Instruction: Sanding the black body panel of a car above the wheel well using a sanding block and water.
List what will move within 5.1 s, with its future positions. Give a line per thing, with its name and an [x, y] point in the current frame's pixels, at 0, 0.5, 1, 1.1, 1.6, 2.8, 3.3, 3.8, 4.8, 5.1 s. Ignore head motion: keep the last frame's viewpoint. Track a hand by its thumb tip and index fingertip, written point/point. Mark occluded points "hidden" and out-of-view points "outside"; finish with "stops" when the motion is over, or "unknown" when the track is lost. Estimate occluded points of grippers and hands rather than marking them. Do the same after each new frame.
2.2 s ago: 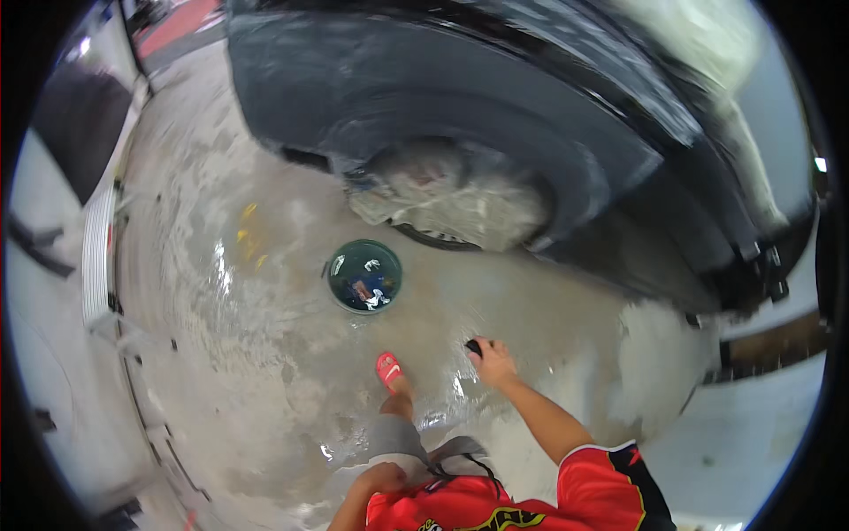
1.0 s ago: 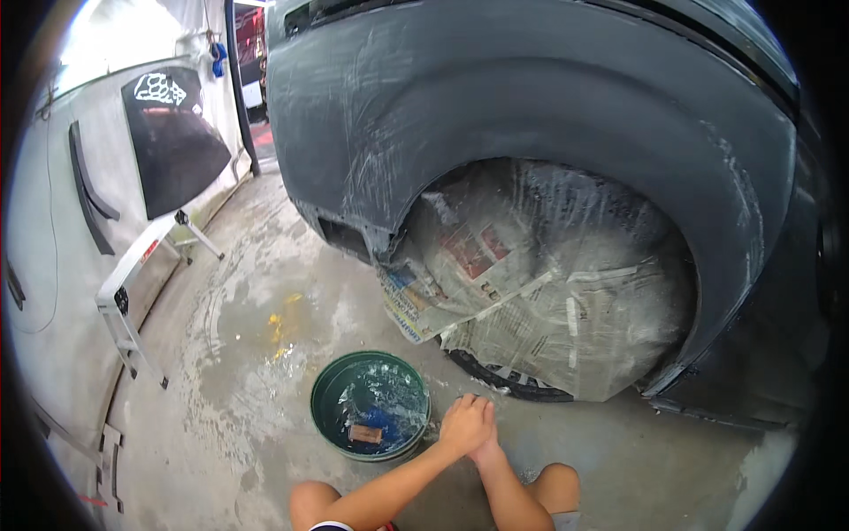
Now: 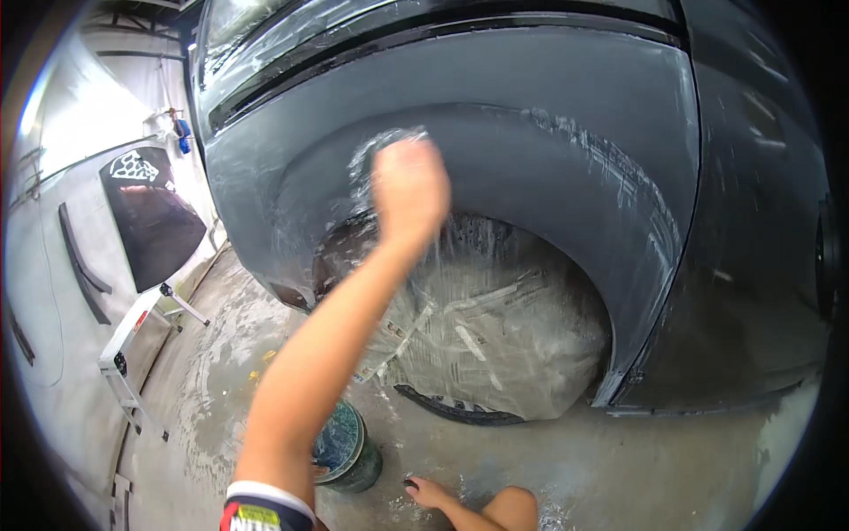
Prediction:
black sanding block: [411, 485] [390, 475] [426, 455] [430, 456] [335, 430] [371, 160] [361, 174] [395, 164] [431, 169] [372, 172]
left hand: [427, 161]/[432, 160] [514, 161]/[484, 124] [505, 390]/[504, 377] [410, 396]/[410, 384] [288, 425]/[283, 425] [283, 441]/[279, 434] [283, 445]/[281, 440] [281, 441]/[279, 437] stops
right hand: [406, 485]/[409, 475] [391, 474]/[393, 462] [423, 452]/[425, 445] [422, 453]/[430, 442] [331, 436]/[332, 425] [397, 159]/[367, 157] [385, 173]/[360, 174] [410, 166]/[381, 166] [445, 164]/[409, 168] [401, 166]/[367, 169]

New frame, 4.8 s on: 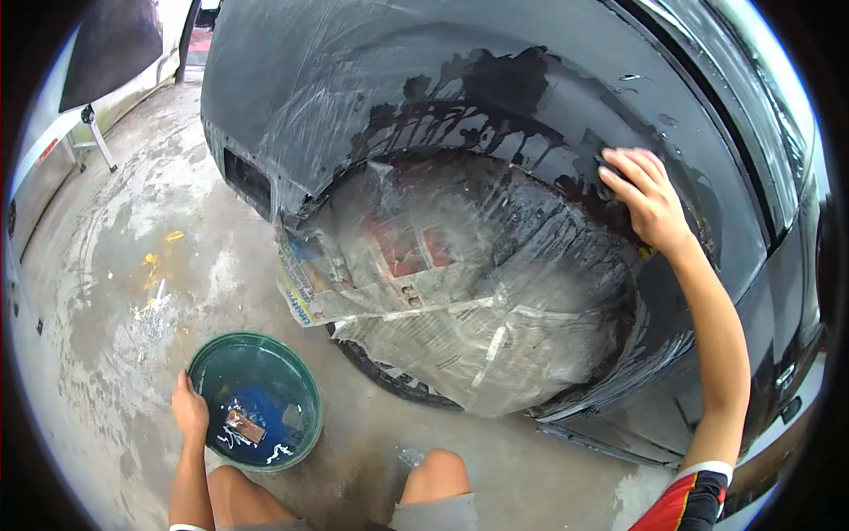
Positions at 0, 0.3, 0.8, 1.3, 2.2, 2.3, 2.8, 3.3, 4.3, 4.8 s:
black sanding block: [612, 175] [534, 114] [541, 133] [586, 158] [470, 412] [398, 423] [374, 408] [350, 406] hidden hidden
left hand: [186, 376]/[181, 365] [188, 376]/[184, 367] [182, 376]/[176, 366] [172, 368]/[167, 357] [262, 374]/[269, 388] [250, 373]/[260, 386] [609, 151]/[589, 159] [627, 309]/[655, 288] [483, 413]/[471, 404] [271, 343]/[272, 359]
right hand: [620, 180]/[596, 156] [569, 136]/[538, 109] [572, 161]/[547, 135] [603, 193]/[591, 163] [468, 415]/[474, 401] [404, 426]/[402, 412] [373, 405]/[372, 398] [346, 400]/[345, 393] [368, 401]/[371, 386] [250, 407]/[249, 396]

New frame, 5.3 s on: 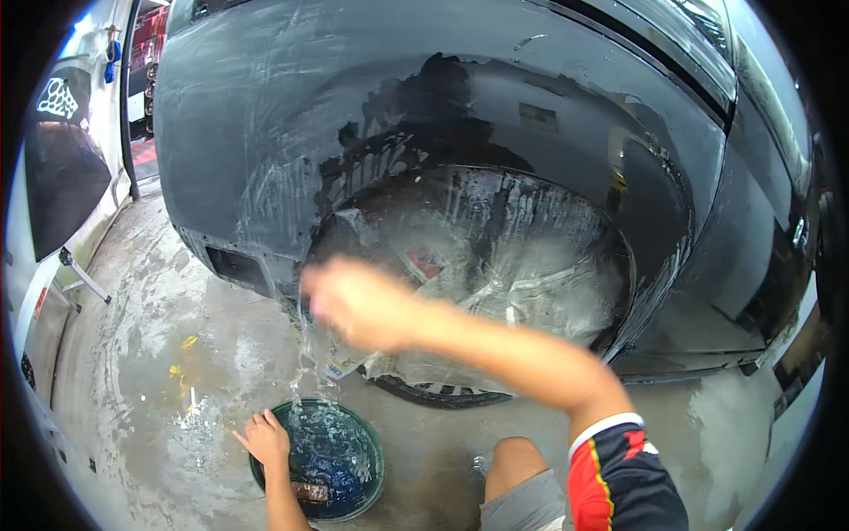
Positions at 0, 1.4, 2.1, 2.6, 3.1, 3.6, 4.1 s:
black sanding block: [310, 300] [556, 145] [377, 96] [402, 74] [507, 75] [483, 69] [468, 59]
right hand: [325, 312]/[319, 296] [561, 151]/[541, 129] [403, 104]/[377, 91] [432, 80]/[407, 64] [511, 81]/[488, 61] [495, 73]/[471, 54] [495, 63]/[466, 48]

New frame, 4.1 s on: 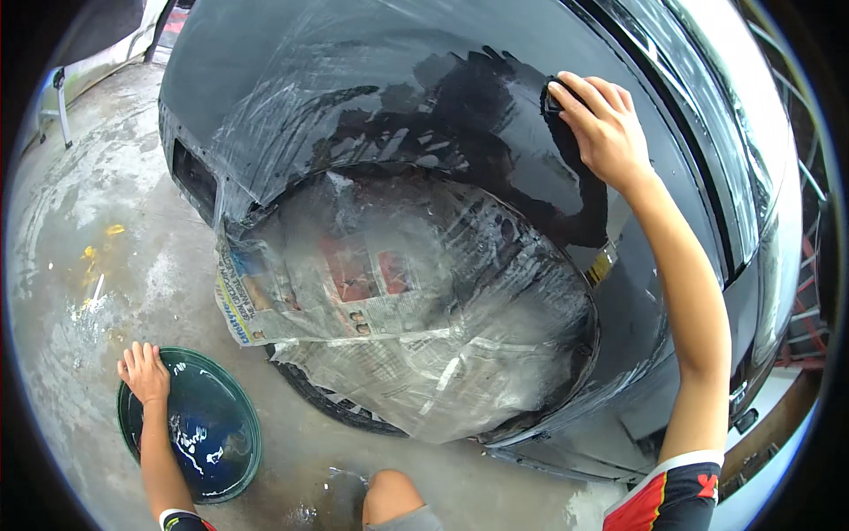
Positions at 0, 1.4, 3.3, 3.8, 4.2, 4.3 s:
black sanding block: [556, 100] [512, 83] [644, 231] [327, 493] [310, 485] [295, 488]
left hand: [151, 345]/[146, 348] [160, 348]/[155, 352] [155, 345]/[150, 348] [174, 388]/[179, 396] [341, 158]/[335, 171] [469, 136]/[448, 136]
right hand: [576, 119]/[562, 89] [511, 78]/[487, 51] [643, 240]/[640, 208] [337, 487]/[329, 478] [310, 477]/[306, 474] [303, 478]/[298, 473]

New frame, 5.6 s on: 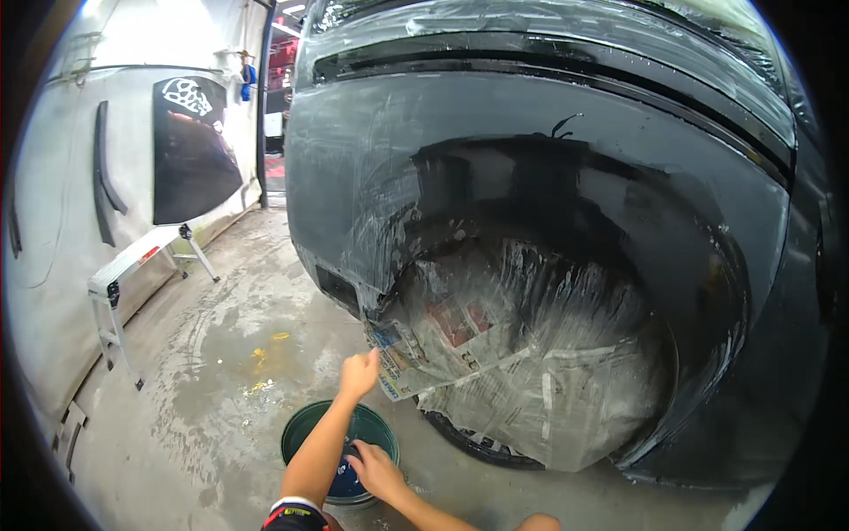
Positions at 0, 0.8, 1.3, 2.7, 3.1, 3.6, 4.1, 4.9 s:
black sanding block: [353, 457] [424, 339] [489, 219] [563, 156] [531, 154] [461, 148] [430, 162] [505, 145]
left hand: [376, 347]/[374, 364] [326, 400]/[328, 407] [312, 389]/[317, 399] [318, 385]/[318, 398] [317, 385]/[319, 398] [317, 382]/[318, 395] stops
right hand: [351, 456]/[361, 441] [365, 480]/[366, 470] [497, 232]/[486, 211] [577, 165]/[553, 145] [540, 157]/[515, 145] [481, 154]/[459, 146] [453, 158]/[433, 150] [520, 152]/[498, 138]

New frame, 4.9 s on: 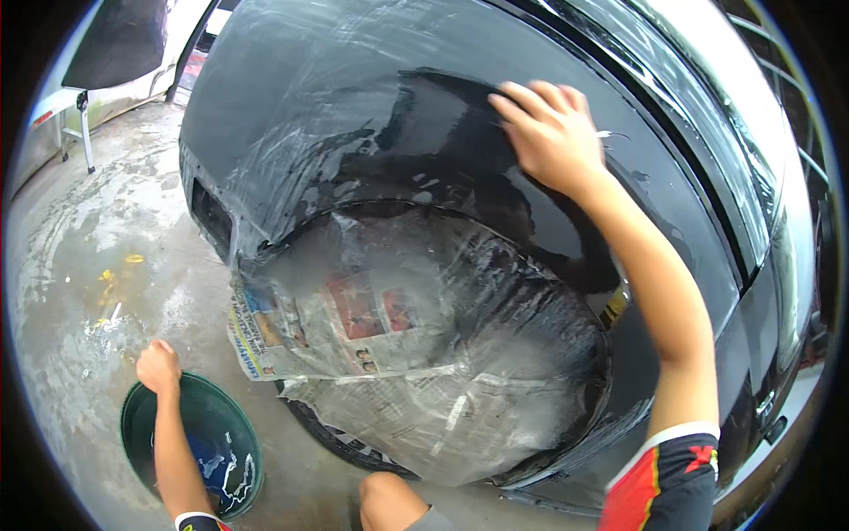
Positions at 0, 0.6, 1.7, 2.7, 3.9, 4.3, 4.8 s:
black sanding block: [511, 113] [551, 145] [672, 335] [638, 247] [616, 211] [442, 109] [601, 196]
left hand: [156, 339]/[156, 352] [149, 342]/[148, 355] [143, 340]/[138, 351] [147, 339]/[144, 351] [148, 346]/[146, 361] [150, 342]/[148, 349] [154, 337]/[151, 347]
right hand: [523, 129]/[510, 101] [572, 167]/[563, 139] [667, 338]/[675, 318] [644, 273]/[648, 245] [608, 211]/[601, 185] [463, 119]/[460, 100] [605, 216]/[610, 188]

